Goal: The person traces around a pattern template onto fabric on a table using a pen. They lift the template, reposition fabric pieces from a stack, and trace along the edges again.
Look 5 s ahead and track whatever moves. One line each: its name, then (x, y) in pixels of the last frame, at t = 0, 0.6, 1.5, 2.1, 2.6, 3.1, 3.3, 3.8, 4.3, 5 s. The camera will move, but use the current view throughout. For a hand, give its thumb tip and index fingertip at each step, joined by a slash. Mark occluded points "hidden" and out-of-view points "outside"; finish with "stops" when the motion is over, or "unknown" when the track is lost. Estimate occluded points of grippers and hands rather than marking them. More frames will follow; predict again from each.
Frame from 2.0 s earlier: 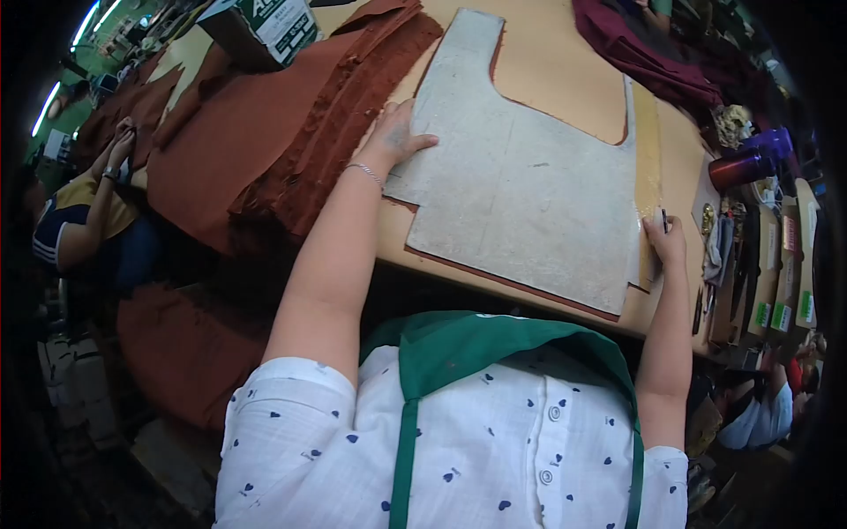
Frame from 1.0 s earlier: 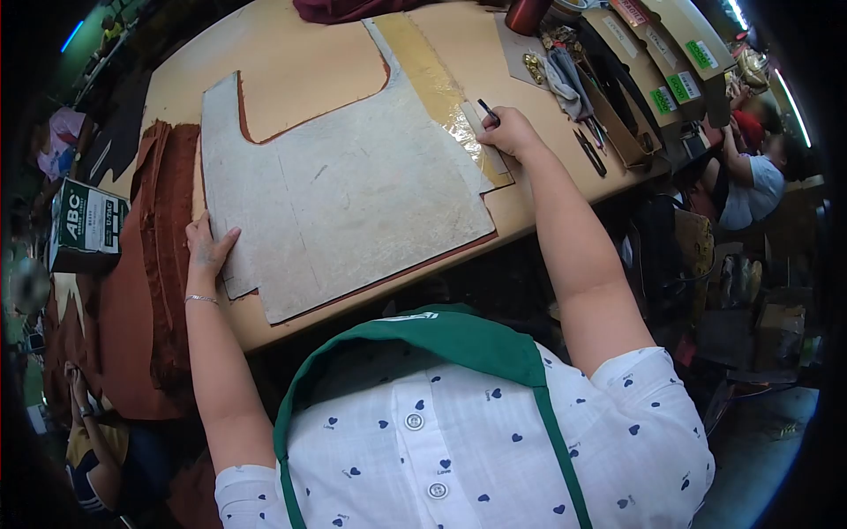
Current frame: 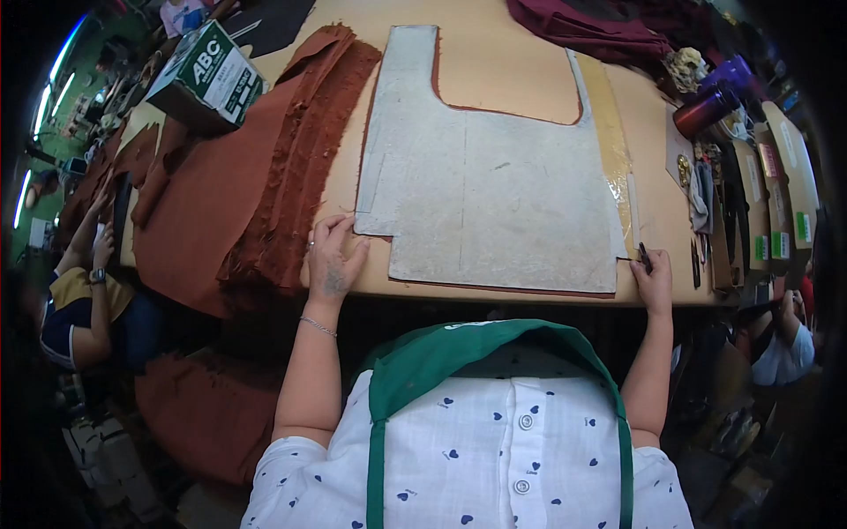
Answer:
dark blue pen: (644, 258) (629, 299) (638, 292) (631, 284) (628, 284) (621, 276) (621, 275) (618, 277) (566, 274) (425, 281)
left hand: (364, 244)/(352, 218) (443, 304)/(459, 270) unknown
right hand: (634, 266)/(641, 247) (615, 292)/(615, 300) (616, 285)/(616, 289) (606, 288)/(618, 285) (607, 288)/(621, 282) (602, 277)/(619, 276) (602, 278)/(619, 276) (601, 278)/(617, 276) (570, 259)/(551, 255) (410, 284)/(415, 279)

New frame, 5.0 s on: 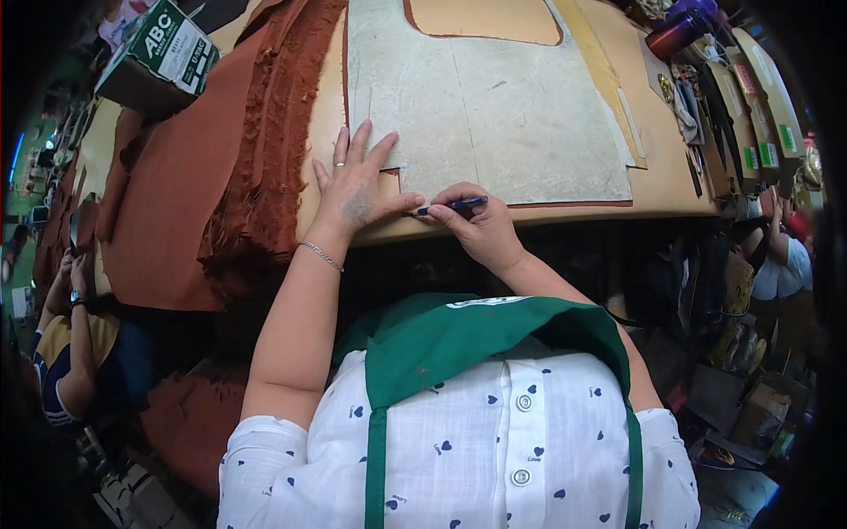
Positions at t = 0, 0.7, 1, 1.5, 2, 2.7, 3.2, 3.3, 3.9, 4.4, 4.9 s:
dark blue pen: (450, 206) (641, 197) (664, 198) (484, 195) (489, 197) (605, 193) (680, 204) (679, 202) (680, 196) (662, 201) (673, 205)
right hand: (433, 212)/(437, 207) (633, 192)/(632, 191) (656, 193)/(654, 193) (464, 199)/(468, 195) (471, 203)/(478, 196) (595, 192)/(595, 188) (667, 196)/(666, 198) (670, 194)/(669, 197) (671, 186)/(670, 190) (650, 189)/(653, 192) (661, 199)/(661, 200)

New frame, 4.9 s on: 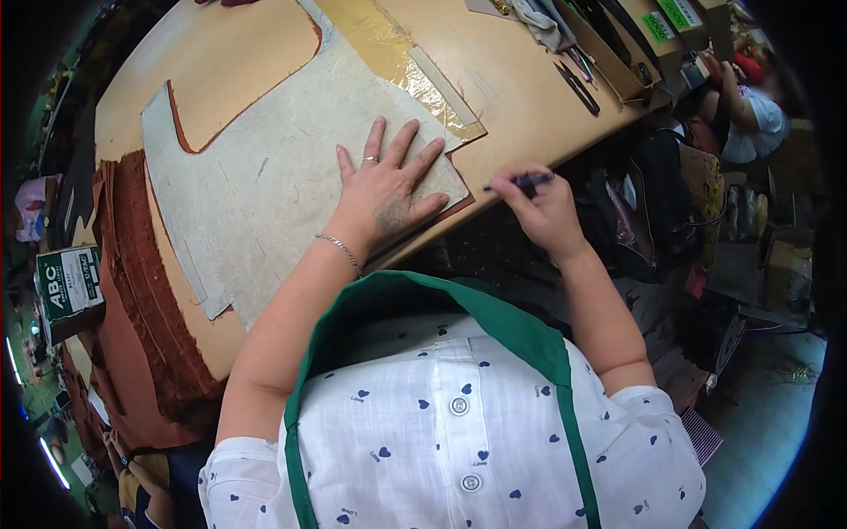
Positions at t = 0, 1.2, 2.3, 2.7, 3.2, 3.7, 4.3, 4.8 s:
dark blue pen: (521, 181) (511, 100) (215, 309) (221, 306) (222, 297) (219, 190) (175, 295) (145, 246)
left hand: (438, 197)/(436, 143) (416, 180)/(411, 134) (201, 303)/(171, 271) (203, 301)/(173, 271) (202, 303)/(173, 271) (213, 274)/(196, 251) (238, 260)/(208, 234) (233, 260)/(206, 234)
right hand: (496, 185)/(501, 183) (492, 98)/(492, 100) (212, 321)/(212, 313) (216, 317)/(218, 310) (218, 313)/(221, 304) (206, 196)/(219, 194) (181, 311)/(183, 298) (148, 260)/(151, 252)

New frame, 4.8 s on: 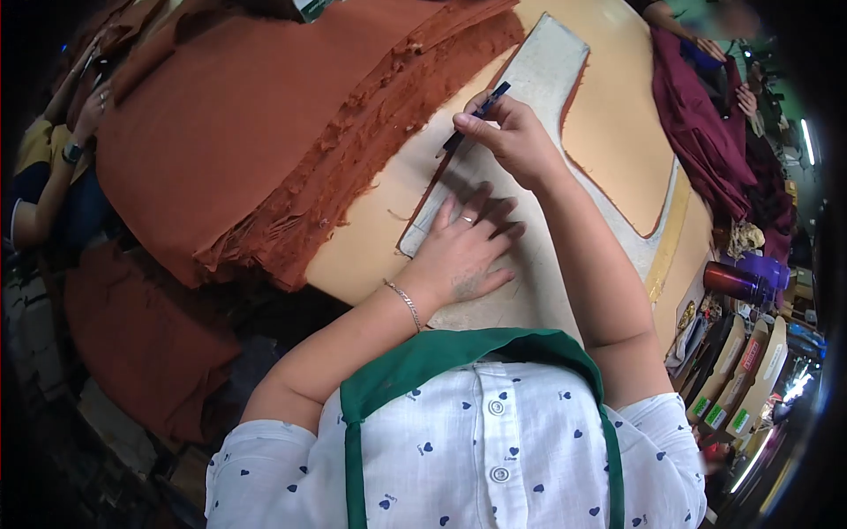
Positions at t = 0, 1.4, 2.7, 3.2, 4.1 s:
dark blue pen: (474, 119) (558, 10) (423, 188) (448, 158) (559, 15)
left hand: (508, 275)/(521, 227) (511, 270)/(522, 224) (498, 279)/(503, 221) (500, 280)/(508, 228) (505, 278)/(519, 224)
right hand: (454, 126)/(463, 126) (542, 9)/(552, 14) (409, 205)/(420, 194) (434, 168)/(444, 160) (543, 14)/(550, 15)

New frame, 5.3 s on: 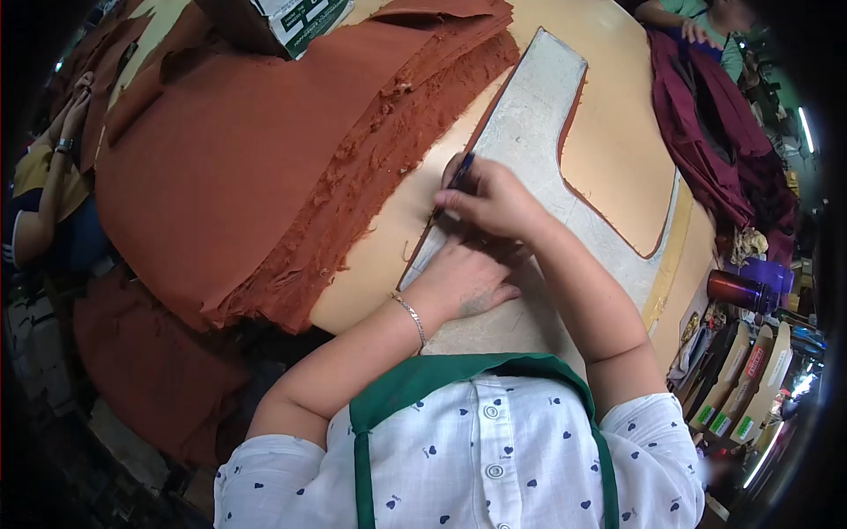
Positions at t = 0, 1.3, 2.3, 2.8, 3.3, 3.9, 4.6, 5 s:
dark blue pen: (455, 180) (577, 32) (610, 73) (609, 89) (585, 172) (596, 186) (605, 185) (666, 262)
left hand: (516, 295)/(516, 257) (575, 96)/(574, 71) unknown
right hand: (439, 197)/(449, 192) (563, 25)/(568, 30) (601, 64)/(604, 70) (600, 82)/(602, 84) (574, 160)/(581, 157) (590, 182)/(593, 183) (599, 188)/(600, 188) (663, 257)/(660, 258)

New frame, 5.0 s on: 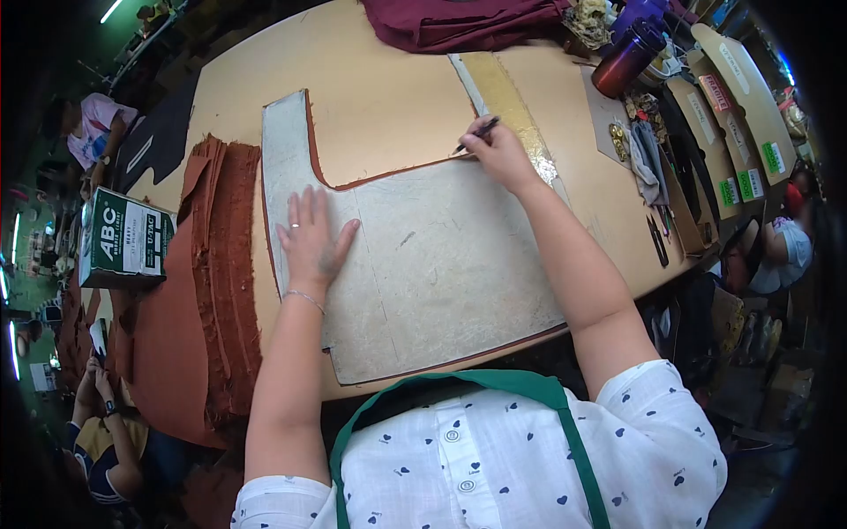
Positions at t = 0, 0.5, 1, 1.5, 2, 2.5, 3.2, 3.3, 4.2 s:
dark blue pen: (476, 135) (357, 160) (413, 148) (487, 89) (440, 98) (317, 82) (372, 163) (414, 148) (566, 197)
left hand: (360, 226)/(323, 192) (391, 237)/(332, 210) (391, 238)/(332, 210) unknown
right hand: (464, 137)/(468, 139) (347, 167)/(353, 161) (405, 154)/(412, 151) (477, 97)/(481, 94) (428, 100)/(433, 102) (306, 86)/(311, 87) (360, 169)/(367, 168) (404, 155)/(411, 154) (559, 212)/(568, 195)

